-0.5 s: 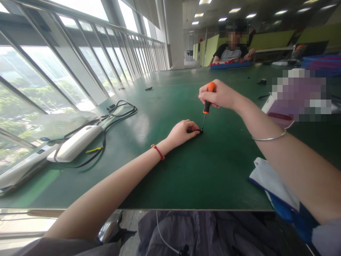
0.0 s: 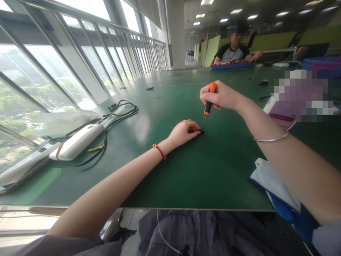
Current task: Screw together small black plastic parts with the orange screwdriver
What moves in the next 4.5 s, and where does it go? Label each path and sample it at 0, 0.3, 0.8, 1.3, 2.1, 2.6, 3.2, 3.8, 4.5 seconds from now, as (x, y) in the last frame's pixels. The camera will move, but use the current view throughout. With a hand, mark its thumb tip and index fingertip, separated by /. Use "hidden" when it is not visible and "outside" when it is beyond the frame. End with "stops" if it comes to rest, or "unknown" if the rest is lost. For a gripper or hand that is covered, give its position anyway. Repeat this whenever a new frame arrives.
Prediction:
right hand: (197, 100)/(207, 104) (205, 105)/(208, 99) (206, 96)/(210, 96) (204, 104)/(208, 98) (207, 102)/(212, 99) (205, 96)/(213, 101) (208, 101)/(210, 101) (208, 101)/(212, 100) (204, 99)/(212, 105)

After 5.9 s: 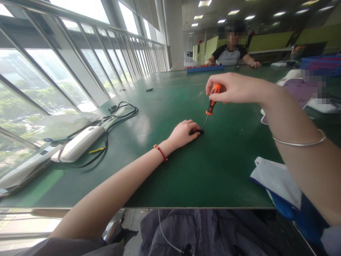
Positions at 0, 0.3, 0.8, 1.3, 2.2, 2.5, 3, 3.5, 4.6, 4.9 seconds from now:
right hand: (206, 101)/(207, 98) (205, 98)/(209, 102) (205, 103)/(208, 100) (203, 95)/(210, 103) (204, 96)/(211, 103) (203, 98)/(211, 103) (204, 97)/(212, 104) (205, 98)/(211, 103) stops

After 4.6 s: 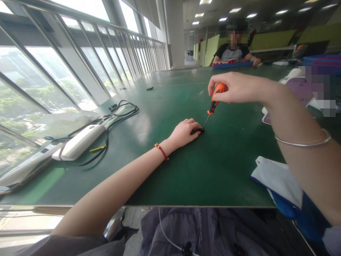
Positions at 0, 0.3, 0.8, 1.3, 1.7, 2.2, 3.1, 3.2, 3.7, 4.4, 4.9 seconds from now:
right hand: (209, 102)/(211, 98) (208, 99)/(212, 100) (207, 103)/(210, 99) (206, 100)/(210, 102) (207, 103)/(210, 100) (206, 99)/(210, 103) (204, 97)/(212, 103) (205, 96)/(212, 104) (207, 103)/(211, 101) (205, 101)/(209, 100) (204, 97)/(210, 103)

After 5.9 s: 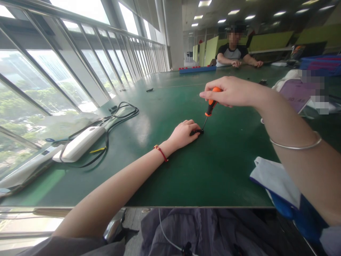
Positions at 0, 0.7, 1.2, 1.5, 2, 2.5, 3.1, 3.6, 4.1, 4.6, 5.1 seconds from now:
orange and black screwdriver: (211, 107) (211, 107) (211, 107) (211, 107) (212, 107) (210, 108) (206, 110) (205, 109) (204, 109) (210, 120) (209, 127)
right hand: (202, 99)/(208, 103) (203, 100)/(208, 102) (202, 97)/(209, 104) (203, 101)/(207, 101) (203, 96)/(209, 103) (206, 103)/(206, 103) (199, 106)/(201, 108) (199, 108)/(200, 105) (194, 111)/(202, 114) (206, 125)/(205, 124) (204, 133)/(203, 131)

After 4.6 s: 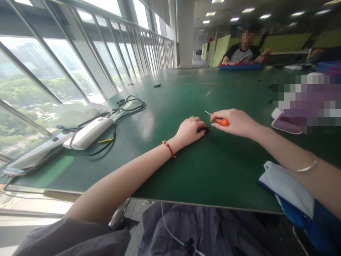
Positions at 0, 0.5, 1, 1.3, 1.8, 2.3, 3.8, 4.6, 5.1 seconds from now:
orange and black screwdriver: (218, 119) (216, 127) stops
right hand: (214, 124)/(212, 123) (211, 132)/(210, 130) stops

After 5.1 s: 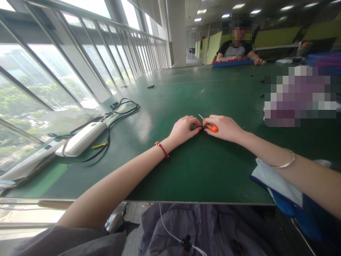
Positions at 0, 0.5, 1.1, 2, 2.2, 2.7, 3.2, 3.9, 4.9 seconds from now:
orange and black screwdriver: (209, 126) (209, 125) (209, 124) (214, 120) (213, 121) (212, 123) stops
small black plastic part: (202, 127) (202, 126) (201, 124) (202, 128) (202, 129) (136, 109) (130, 118) stops
left hand: (199, 129)/(200, 129) (199, 127)/(199, 127) (198, 124)/(198, 123) (199, 129)/(199, 129) (200, 133)/(201, 133) (137, 113)/(135, 113) (129, 114)/(127, 115) (129, 117)/(127, 117) (130, 117)/(127, 117)

